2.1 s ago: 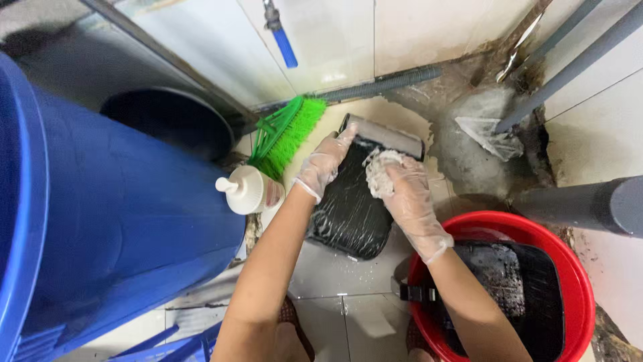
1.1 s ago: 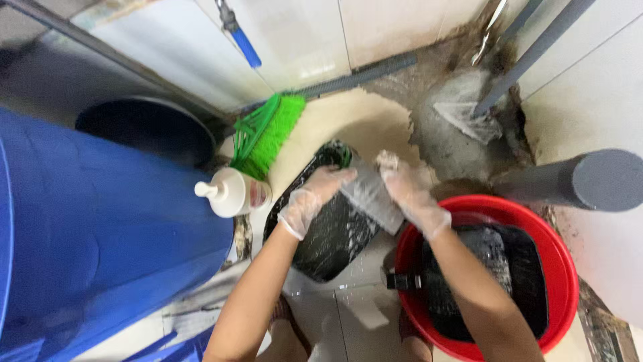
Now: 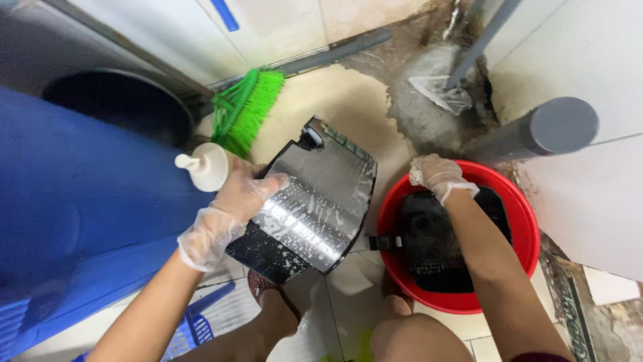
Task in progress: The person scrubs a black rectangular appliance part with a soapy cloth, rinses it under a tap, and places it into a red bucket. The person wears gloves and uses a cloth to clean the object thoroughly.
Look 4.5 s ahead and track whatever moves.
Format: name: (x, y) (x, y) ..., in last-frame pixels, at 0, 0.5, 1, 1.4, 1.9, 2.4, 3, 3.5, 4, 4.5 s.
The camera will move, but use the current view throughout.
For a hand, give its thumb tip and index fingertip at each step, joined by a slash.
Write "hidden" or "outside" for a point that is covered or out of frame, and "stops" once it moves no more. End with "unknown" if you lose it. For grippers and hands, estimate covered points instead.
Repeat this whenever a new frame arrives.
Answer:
black and silver air fryer drawer: (303, 201) (252, 184) (246, 163) (255, 154) (282, 138) (281, 116) (278, 115) stops
white soapy cloth: (417, 174) (355, 158) (356, 115) (409, 146) (388, 141) (362, 154) (383, 149) (366, 173) (373, 159) (348, 167)
red plastic bucket: (458, 236) (418, 196) (343, 151) stops
black perforated fryer basket: (450, 239) (413, 200) (338, 149) stops
left hand: (284, 178)/(272, 177) (184, 160)/(195, 165) (181, 154)/(184, 153) (203, 151)/(203, 145) (304, 157)/(285, 134) (321, 196)/(316, 161) (303, 197)/(299, 157) (313, 202)/(303, 146) (366, 204)/(364, 179) (339, 207)/(342, 178)
right hand: (418, 168)/(422, 166) (360, 152)/(364, 152) (369, 103)/(365, 103) (411, 138)/(420, 132) (387, 131)/(381, 126) (365, 147)/(361, 140) (400, 137)/(395, 133) (386, 150)/(373, 152) (387, 154)/(380, 153) (388, 136)/(381, 127)

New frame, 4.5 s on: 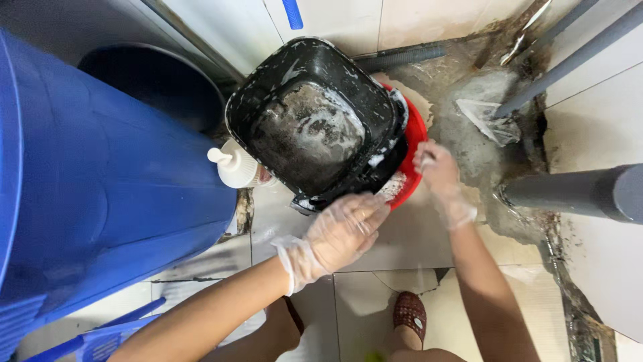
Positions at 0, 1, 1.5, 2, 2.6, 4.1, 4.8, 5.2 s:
black and silver air fryer drawer: (314, 124) (308, 92) (286, 139) (295, 151) (295, 151) (295, 151) (295, 151) (293, 139)
left hand: (371, 233)/(381, 204) (325, 168)/(327, 167) (341, 199)/(340, 176) (329, 76)/(338, 73) (328, 79)/(337, 77) (355, 118)/(358, 128) (342, 96)/(345, 97) (332, 70)/(331, 70)
right hand: (422, 160)/(416, 150) (329, 24)/(323, 25) outside outside (326, 68)/(321, 62) (319, 87)/(321, 84) (325, 74)/(321, 71) (359, 70)/(368, 54)

